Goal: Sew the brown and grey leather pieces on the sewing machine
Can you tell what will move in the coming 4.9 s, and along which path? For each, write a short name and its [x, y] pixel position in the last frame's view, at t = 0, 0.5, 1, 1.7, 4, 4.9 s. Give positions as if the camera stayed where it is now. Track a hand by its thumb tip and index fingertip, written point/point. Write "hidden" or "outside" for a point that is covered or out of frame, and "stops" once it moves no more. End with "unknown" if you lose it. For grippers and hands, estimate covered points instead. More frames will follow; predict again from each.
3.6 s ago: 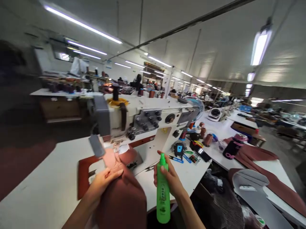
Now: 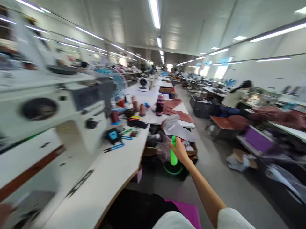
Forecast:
green spray bottle: [174, 151] hidden hidden hidden [103, 214] outside

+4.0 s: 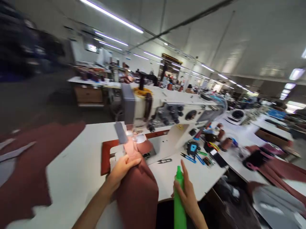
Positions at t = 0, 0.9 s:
green spray bottle: [179, 202] [150, 187]
right hand: [178, 179]/[182, 164] [137, 165]/[137, 158]

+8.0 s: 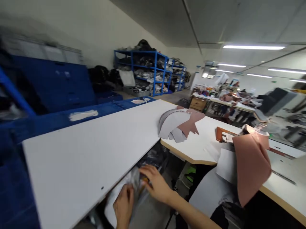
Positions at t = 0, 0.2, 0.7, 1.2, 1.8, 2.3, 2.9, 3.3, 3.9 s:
white bundle of cloth: [122, 196] [137, 188] [145, 198] [159, 180] [146, 182] [148, 182] [150, 181] [153, 182] [153, 183]
left hand: [130, 185]/[131, 190] [143, 198]/[142, 205] [161, 211]/[164, 216] [144, 179]/[146, 176] [138, 183]/[141, 181] [146, 184]/[144, 176] [148, 181]/[149, 179] [153, 178]/[152, 183] [150, 182]/[153, 179]
right hand: [141, 182]/[137, 169] [160, 179]/[156, 178] [159, 183]/[158, 178] [171, 174]/[167, 171] [158, 178]/[152, 178] [163, 178]/[155, 176] [165, 180]/[157, 177] [158, 181]/[155, 183] [158, 179]/[156, 179]

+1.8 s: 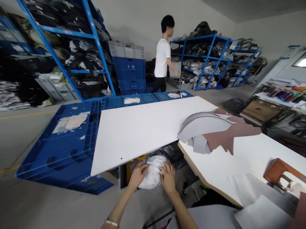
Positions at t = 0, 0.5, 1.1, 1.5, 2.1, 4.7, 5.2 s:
white bundle of cloth: [153, 172] [154, 173] [156, 173] [157, 176] [157, 176] hidden hidden
left hand: [146, 169]/[150, 168] [152, 173]/[153, 166] [154, 173]/[155, 171] [157, 173]/[156, 176] [154, 175]/[159, 173] outside/[302, 216] outside
right hand: [163, 175]/[159, 172] [169, 178]/[163, 172] [169, 181]/[164, 173] [162, 177]/[160, 177] [163, 176]/[160, 175] unknown

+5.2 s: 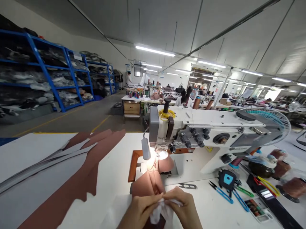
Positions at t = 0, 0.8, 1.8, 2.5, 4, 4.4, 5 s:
stitched brown leather piece: [149, 184] [148, 198] [150, 205] [151, 201] [153, 207] [152, 204] hidden
white cloth strip: [159, 211] [156, 189] [158, 192] [172, 189] [173, 186] [163, 184] [167, 179]
left hand: [156, 201]/[160, 200] [155, 174]/[152, 180] [157, 184]/[152, 183] [154, 181]/[157, 178] [152, 184]/[152, 181] unknown
right hand: [165, 198]/[164, 198] [160, 174]/[156, 171] [159, 176]/[153, 175] [176, 168]/[173, 168] [181, 172]/[173, 171] [159, 183]/[158, 182] [165, 162]/[165, 166]

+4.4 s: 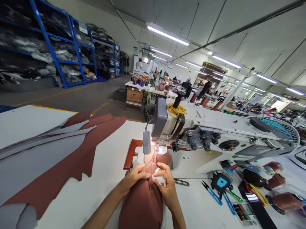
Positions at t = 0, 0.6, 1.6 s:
right hand: [155, 178]/[155, 177] [164, 158]/[163, 162] [157, 181]/[153, 185]

